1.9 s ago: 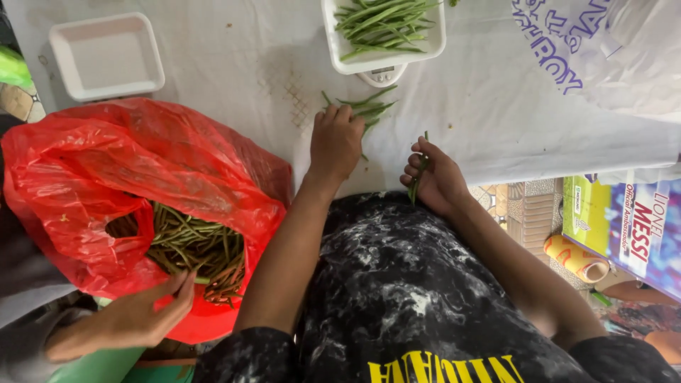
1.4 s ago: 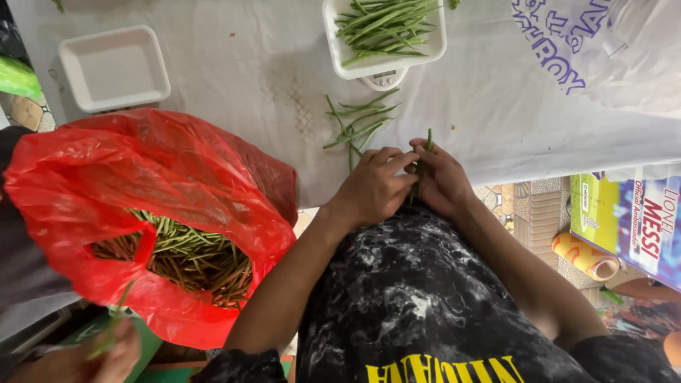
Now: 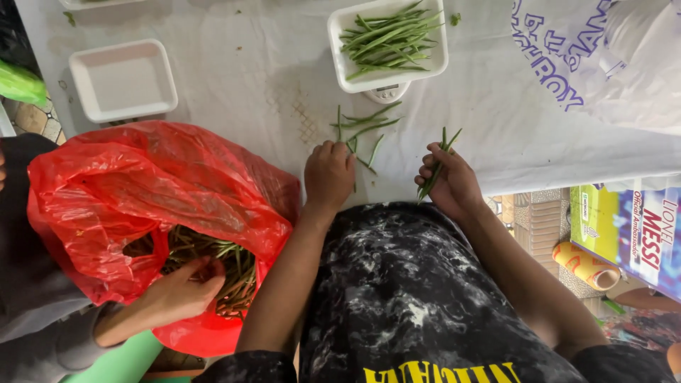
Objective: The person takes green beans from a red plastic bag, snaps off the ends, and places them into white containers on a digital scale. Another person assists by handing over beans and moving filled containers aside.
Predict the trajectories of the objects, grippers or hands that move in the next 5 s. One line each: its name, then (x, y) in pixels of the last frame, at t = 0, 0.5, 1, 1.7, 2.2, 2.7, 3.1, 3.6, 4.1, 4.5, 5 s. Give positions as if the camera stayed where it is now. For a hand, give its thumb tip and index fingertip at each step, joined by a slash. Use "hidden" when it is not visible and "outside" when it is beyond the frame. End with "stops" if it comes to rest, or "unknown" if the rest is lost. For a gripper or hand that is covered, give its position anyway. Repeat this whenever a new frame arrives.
small bunch of green beans: (437, 167) (428, 170) (417, 169) (448, 160) (440, 152) (438, 160) (416, 167) (427, 155) (440, 157) (412, 168) (414, 154)
long green bean: hidden hidden hidden hidden hidden (389, 139) (381, 147) (372, 162) (359, 147) (342, 124) hidden
left hand: (352, 157)/(344, 155) (354, 152)/(351, 158) (427, 161)/(427, 163) (359, 142)/(360, 141) (379, 162)/(380, 169) (371, 139)/(380, 139) (378, 146)/(386, 147) (363, 141)/(371, 148) (354, 131)/(363, 133) (337, 122)/(345, 123) (402, 128)/(396, 107)
right hand: (433, 149)/(429, 148) (427, 148)/(420, 152) (419, 146)/(403, 156) (444, 133)/(450, 158) (432, 133)/(429, 144) (425, 145)/(423, 153) (387, 169)/(388, 164) (397, 156)/(400, 153) (407, 167)/(417, 166) (397, 163)/(395, 164) (441, 111)/(396, 132)

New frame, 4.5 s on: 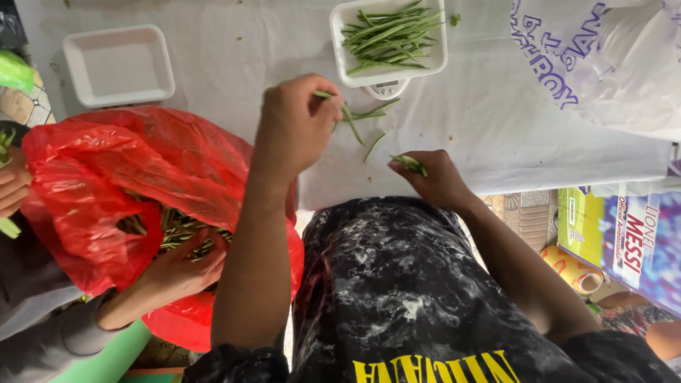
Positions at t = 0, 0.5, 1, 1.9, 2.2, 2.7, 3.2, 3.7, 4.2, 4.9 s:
small bunch of green beans: (411, 164) (413, 149) (432, 162) (414, 157) (425, 157) (428, 147) (432, 166) (422, 121) (370, 23) hidden
short green bean: (373, 146) (381, 141) (388, 137) hidden hidden hidden hidden hidden hidden hidden
curved green bean: (368, 116) (368, 116) (368, 116) (368, 116) (368, 116) (368, 116) (386, 119) hidden hidden hidden
left hand: (340, 112)/(348, 114) (404, 123)/(398, 102) (386, 145)/(383, 153) (387, 143)/(383, 151) (380, 124)/(373, 133) (422, 161)/(409, 169) (378, 119)/(374, 124) (411, 157)/(399, 159) (369, 178)/(366, 186) (263, 232)/(266, 234)
right hand: (396, 159)/(394, 160) (441, 107)/(397, 127) (441, 128)/(427, 140) (421, 133)/(409, 140) (423, 131)/(418, 143) (431, 131)/(420, 140) (435, 135)/(429, 150) (402, 109)/(406, 114) (376, 27)/(368, 6) (377, 71)/(363, 3)

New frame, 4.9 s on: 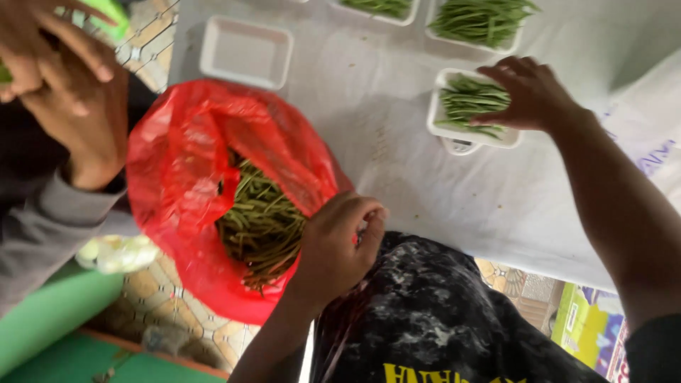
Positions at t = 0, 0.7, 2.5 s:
left hand: (381, 214)/(379, 218) (163, 179)/(118, 185) (399, 66)/(383, 65)
right hand: (474, 124)/(479, 70) (432, 199)/(433, 200) (499, 220)/(508, 234)

